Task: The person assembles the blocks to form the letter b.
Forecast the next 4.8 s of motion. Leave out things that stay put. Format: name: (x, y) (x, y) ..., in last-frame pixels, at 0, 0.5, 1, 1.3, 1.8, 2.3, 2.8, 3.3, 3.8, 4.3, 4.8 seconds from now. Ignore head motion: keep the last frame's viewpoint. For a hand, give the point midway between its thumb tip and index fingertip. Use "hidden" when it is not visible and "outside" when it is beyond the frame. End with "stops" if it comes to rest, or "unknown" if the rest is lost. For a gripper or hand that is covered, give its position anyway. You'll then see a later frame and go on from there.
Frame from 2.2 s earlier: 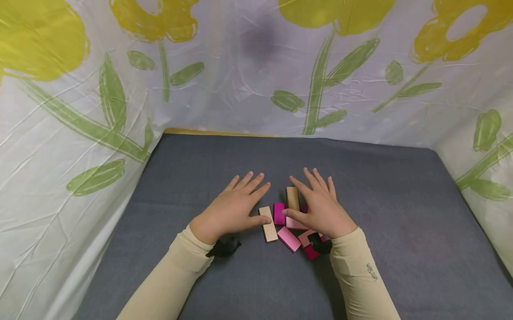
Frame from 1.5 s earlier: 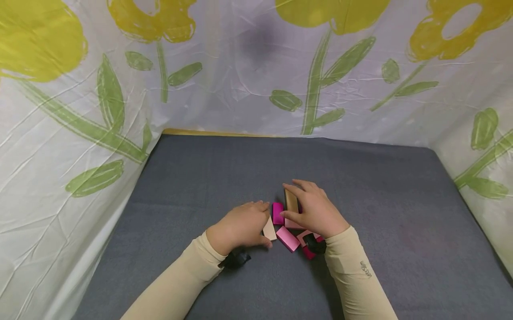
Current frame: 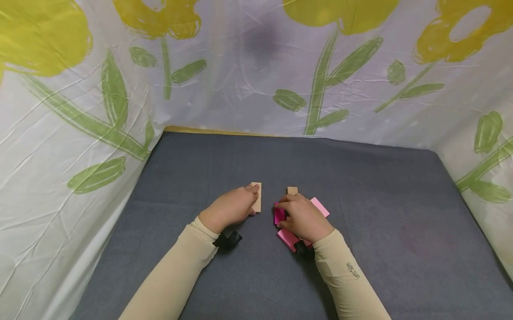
pale wooden block: (256, 197) (256, 190) (256, 189) (255, 188) (255, 188) (255, 188) (255, 188) (255, 188) (255, 188) (255, 185) (255, 181)
magenta block: (279, 215) (276, 214) (271, 214) (267, 216) (258, 217) (254, 214) (254, 213) (254, 212) (254, 213) (255, 210) (255, 205)
right hand: (271, 216) (269, 217) (265, 220) (259, 221) (252, 221) (248, 219) (248, 219) (248, 218) (252, 217) (266, 206) (283, 200)

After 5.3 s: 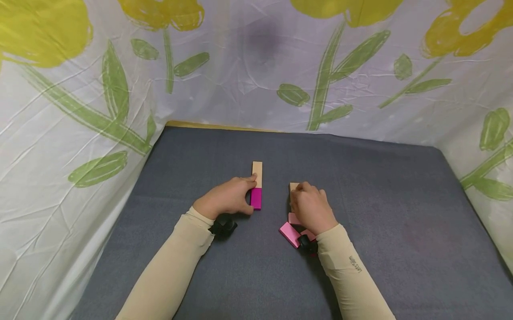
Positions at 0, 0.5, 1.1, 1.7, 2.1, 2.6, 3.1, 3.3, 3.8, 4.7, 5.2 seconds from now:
tan wooden block: (293, 191) (292, 196) (283, 201) (272, 211) (264, 217) (258, 223) (255, 221) stops
left hand: (251, 196) (251, 194) (251, 194) (251, 192) (251, 192) (251, 191) (250, 186) (250, 186) (251, 193) (254, 205) (253, 203)
right hand: (287, 200) (286, 205) (278, 216) (266, 226) (259, 232) (252, 231) (247, 228) (247, 228) (247, 228) (252, 235) (268, 232)

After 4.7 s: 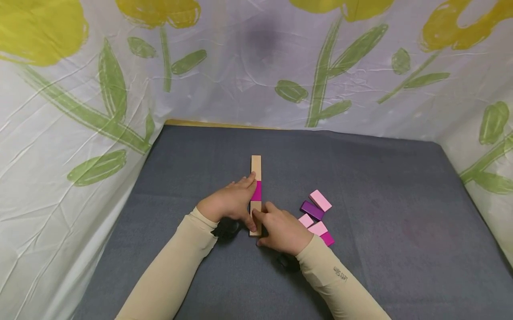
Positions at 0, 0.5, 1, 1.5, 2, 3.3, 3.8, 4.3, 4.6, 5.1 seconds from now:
bright pink block: (282, 241) (282, 241) (281, 243) (274, 252) (264, 252) (255, 243) stops
right hand: (251, 232) (268, 229) (275, 240) (266, 248) (261, 247) (253, 242) (254, 240) (265, 230) (290, 210) (302, 207)

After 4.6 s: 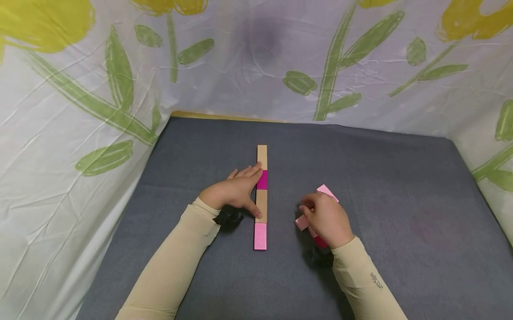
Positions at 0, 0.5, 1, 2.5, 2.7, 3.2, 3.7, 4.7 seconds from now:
purple block: (316, 204) (311, 201) (305, 197) (276, 186) stops
right hand: (297, 205) (309, 202) (300, 197) (269, 186) (267, 186) (266, 185) (267, 185) (288, 177)

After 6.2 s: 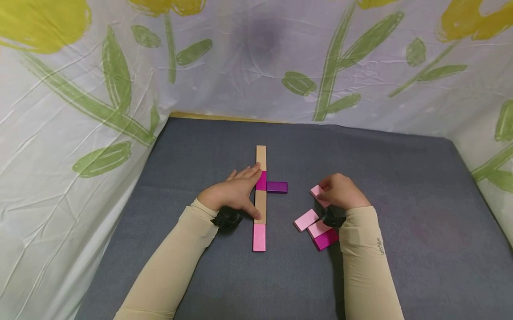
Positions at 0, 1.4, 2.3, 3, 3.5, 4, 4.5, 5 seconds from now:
light pink block: (319, 194) (297, 193) (297, 193) stops
right hand: (314, 192) (291, 191) (291, 193) (308, 203) (306, 214) (304, 217) (308, 214) (311, 211)

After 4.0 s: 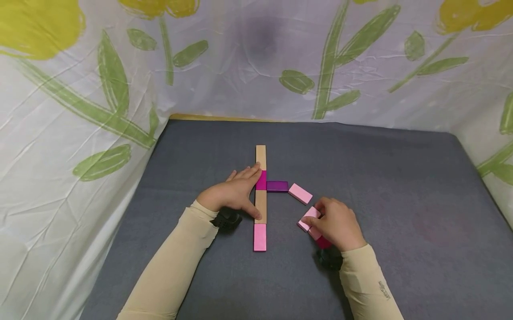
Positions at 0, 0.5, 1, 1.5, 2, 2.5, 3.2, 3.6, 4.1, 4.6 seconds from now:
light pink block: (315, 233) (315, 233) (315, 233) (315, 233) (315, 233) (330, 229) (330, 238) (323, 244) (313, 245) (308, 241)
magenta block: (324, 243) (324, 243) (324, 243) (324, 243) (324, 243) (324, 243) (345, 241) (341, 244) (330, 245) hidden
right hand: (304, 216) (308, 213) (311, 210) (310, 208) (310, 208) (321, 217) (323, 234) (318, 242) (308, 243) (303, 241)

